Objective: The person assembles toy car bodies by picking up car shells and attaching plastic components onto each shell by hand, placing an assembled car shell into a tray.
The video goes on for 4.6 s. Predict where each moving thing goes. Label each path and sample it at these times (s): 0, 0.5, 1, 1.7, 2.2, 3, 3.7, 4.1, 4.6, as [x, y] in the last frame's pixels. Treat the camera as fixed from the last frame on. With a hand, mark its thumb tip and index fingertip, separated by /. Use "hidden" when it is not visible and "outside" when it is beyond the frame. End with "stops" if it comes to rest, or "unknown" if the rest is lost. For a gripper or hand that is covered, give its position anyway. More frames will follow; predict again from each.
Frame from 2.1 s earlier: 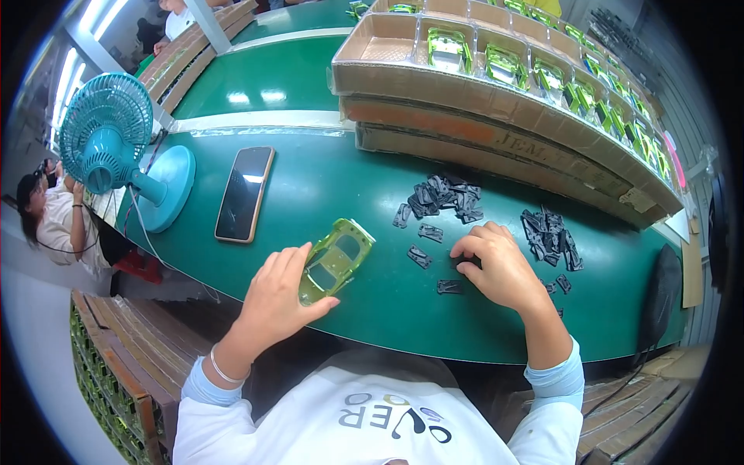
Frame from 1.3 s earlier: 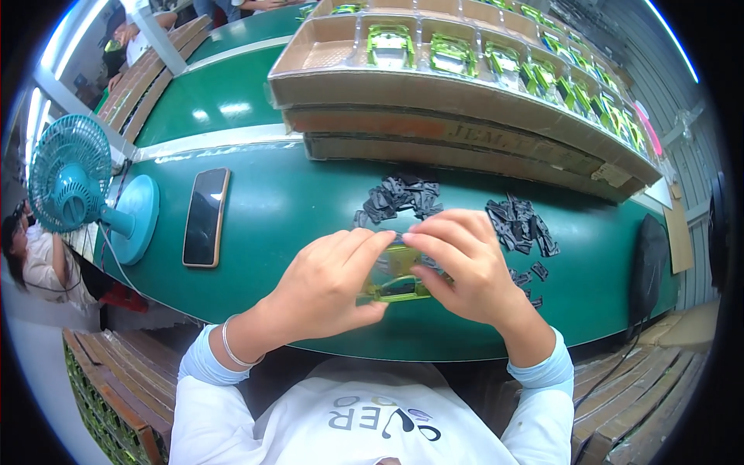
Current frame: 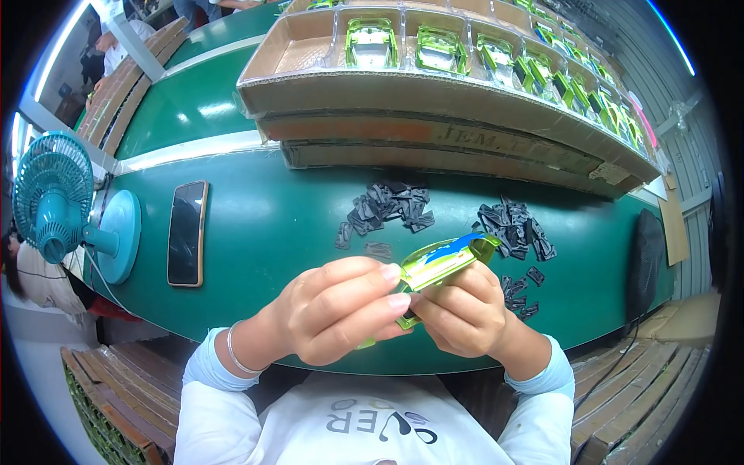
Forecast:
green toy car shell: [428, 273] [394, 266] [310, 84] [300, 49] stops
green toy car shell: hidden hidden [561, 38] [561, 38] [561, 38] [568, 28] [247, 116] [299, 176] [322, 199]
small black plastic part: [408, 316] [400, 257] hidden hidden hidden hidden hidden hidden hidden
small black plastic part: [378, 250] [378, 250] [378, 250] [378, 250] [378, 250] [378, 250] [378, 250] [383, 251] [424, 222]
left hand: [401, 322]/[402, 296] [403, 304]/[386, 216] [248, 92]/[212, 56] [335, 5]/[307, 5] [516, 65]/[494, 36] [522, 72]/[494, 42] [234, 112]/[274, 67] [290, 180]/[310, 142] [335, 225]/[333, 167]
right hand: [427, 314]/[418, 295] [406, 313]/[413, 299] [453, 239]/[456, 235] [429, 258]/[431, 253] [441, 261]/[444, 252] [556, 17]/[574, 17] [402, 209]/[401, 183] [392, 253]/[401, 240] [437, 229]/[429, 215]

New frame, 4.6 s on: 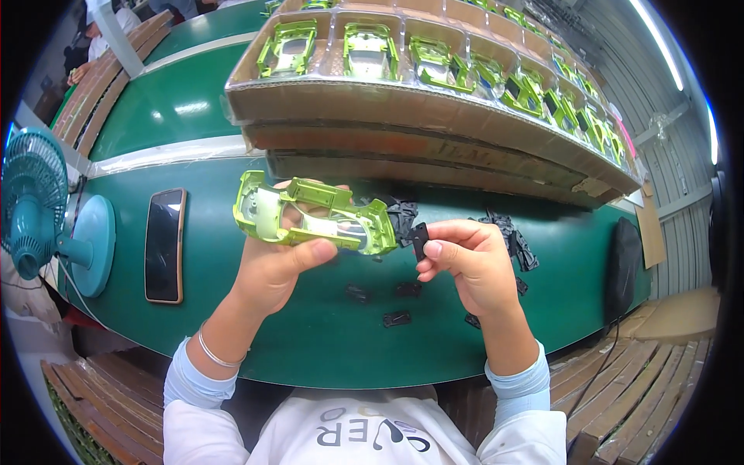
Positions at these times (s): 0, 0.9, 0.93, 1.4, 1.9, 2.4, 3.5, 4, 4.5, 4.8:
green toy car shell: [314, 215] [371, 290] [370, 291] [375, 302] [378, 306] [365, 294] [377, 288] [387, 286] stops
small black plastic part: [418, 241] [375, 306] [375, 306] [376, 320] [375, 328] [368, 315] hidden hidden hidden hidden
left hand: [331, 246]/[325, 181] [390, 330]/[400, 258] [390, 329]/[400, 259] [388, 337]/[403, 272] [382, 335]/[406, 279] [376, 321]/[388, 256] [395, 347]/[409, 267] [401, 338]/[408, 264] [401, 337]/[406, 254] [405, 346]/[414, 269]
right hand: [430, 246]/[421, 231] [402, 314]/[390, 298] [401, 315]/[391, 298] [405, 328]/[389, 308] [409, 335]/[388, 317] [396, 330]/[374, 307] [386, 328]/[383, 319] [386, 324]/[388, 316] [384, 325]/[387, 312] [387, 331]/[396, 325]

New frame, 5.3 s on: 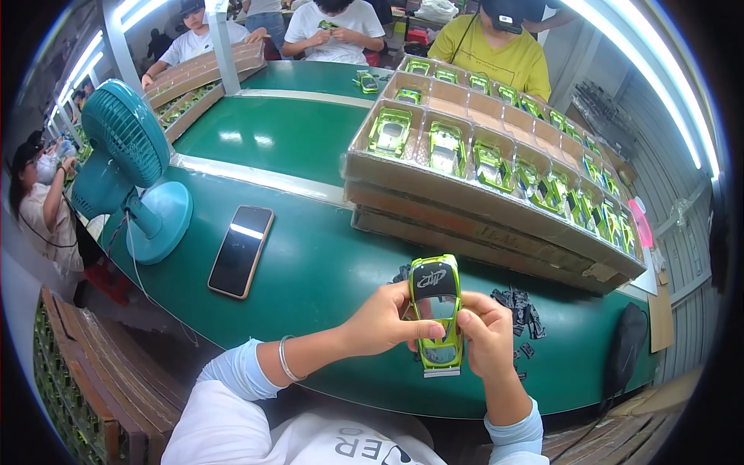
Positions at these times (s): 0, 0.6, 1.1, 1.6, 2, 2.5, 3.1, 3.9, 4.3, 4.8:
green toy car shell: [437, 315] [418, 315] [417, 328] [407, 313] [408, 312] [412, 326] [406, 317] [422, 287] [418, 309] [423, 325]
left hand: [442, 334]/[443, 306] [433, 321]/[423, 307] [430, 331]/[425, 316] [416, 307]/[414, 300] [412, 305]/[414, 294] [424, 344]/[423, 318] [402, 344]/[414, 311] [420, 331]/[415, 257] [414, 346]/[429, 282] [414, 351]/[440, 299]
right hand: [458, 314]/[448, 302] [441, 315]/[447, 300] [436, 319]/[453, 328] [436, 322]/[453, 328] [434, 320]/[449, 326] [430, 324]/[441, 326] [444, 322]/[438, 326] [429, 327]/[436, 319] [431, 334]/[433, 322] [428, 352]/[426, 341]

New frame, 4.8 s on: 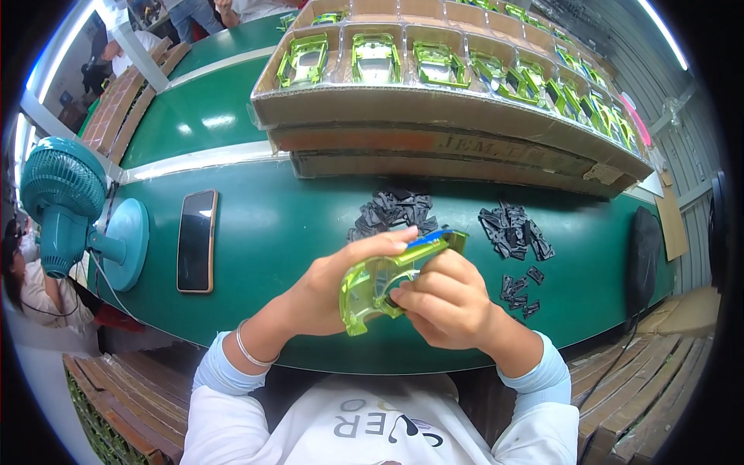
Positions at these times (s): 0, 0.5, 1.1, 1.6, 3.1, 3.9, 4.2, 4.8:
green toy car shell: [393, 277] [390, 239] [409, 233] [407, 241] [377, 216] [396, 252] [406, 257] [406, 259]
small black plastic part: hidden hidden hidden [491, 303] [440, 267] [422, 247] [416, 243] [415, 245]
left hand: [392, 309]/[402, 243] [409, 282]/[393, 204] [426, 280]/[416, 208] [402, 285]/[393, 203] [380, 262]/[358, 176] [413, 296]/[404, 223] [422, 303]/[416, 234] [421, 300]/[415, 236]
right hand: [411, 306]/[401, 296] [410, 276]/[409, 265] [430, 273]/[433, 262] [498, 308]/[508, 300] [440, 270]/[441, 262] [437, 254]/[436, 244] [434, 254]/[436, 247] [428, 250]/[440, 245]

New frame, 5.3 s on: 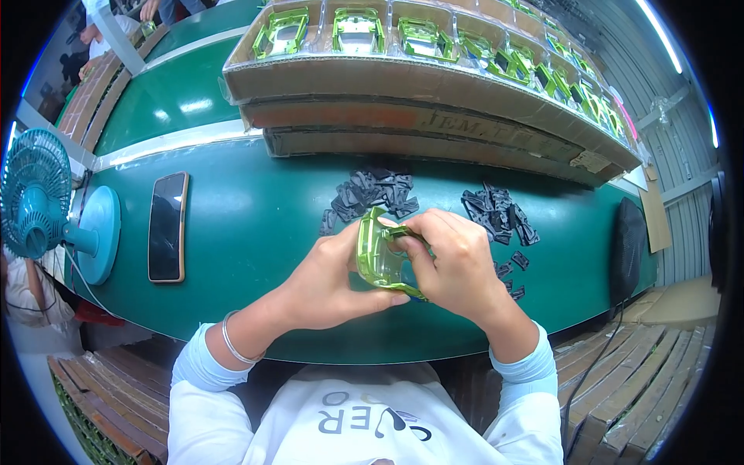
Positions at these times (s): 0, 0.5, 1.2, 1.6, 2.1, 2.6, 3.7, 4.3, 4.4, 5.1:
green toy car shell: [386, 252] [388, 254] [378, 245] [363, 243] [381, 246] [365, 243] [364, 260] [366, 233] [366, 228] [397, 232]
left hand: [399, 299]/[397, 234] [398, 303]/[397, 231] [397, 267]/[391, 214] [363, 220]/[369, 197] [377, 232]/[381, 196] [360, 239]/[353, 181] [396, 243]/[406, 241] [394, 223]/[399, 222] [392, 221]/[396, 222] [362, 219]/[359, 199]
right hand: [406, 241]/[411, 235] [400, 245]/[416, 243] [400, 246]/[407, 239] [417, 234]/[418, 263] [430, 225]/[441, 274] [410, 249]/[394, 239] [387, 265]/[401, 273] [391, 244]/[396, 257] [392, 243]/[397, 254] [417, 247]/[388, 203]

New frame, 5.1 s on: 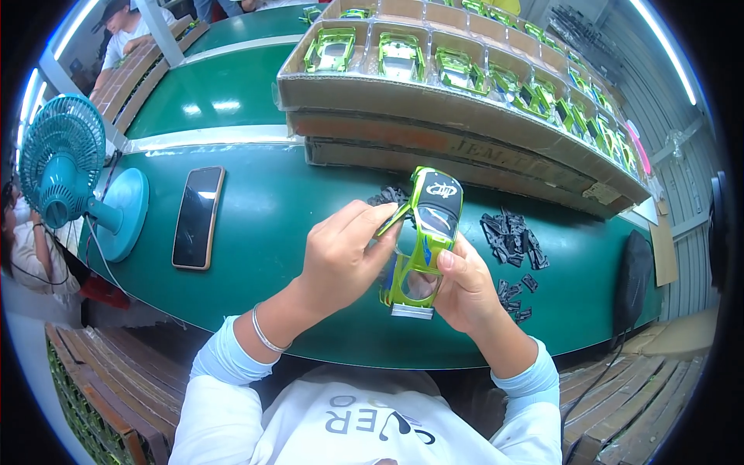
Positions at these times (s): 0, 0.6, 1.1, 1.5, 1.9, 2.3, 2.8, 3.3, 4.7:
green toy car shell: [422, 242] [418, 258] [425, 244] [427, 234] [425, 215] [427, 221] [421, 187] [454, 83] [408, 22]
green toy car shell: [356, 14] [356, 14] [356, 14] [356, 14] [356, 14] [356, 14] [356, 14] [356, 14] outside
left hand: [392, 228]/[392, 209] [387, 235]/[389, 221] [418, 256]/[420, 218] [430, 284]/[418, 213] [410, 263]/[392, 185] [405, 264]/[402, 193] [405, 239]/[398, 175] [405, 245]/[394, 196] [421, 264]/[423, 238]
right hand: [440, 256]/[416, 216] [435, 274]/[405, 231] [451, 261]/[425, 241] [471, 241]/[433, 246] [447, 250]/[417, 219] [436, 239]/[442, 244] [413, 242]/[405, 208] [466, 55]/[471, 39] outside

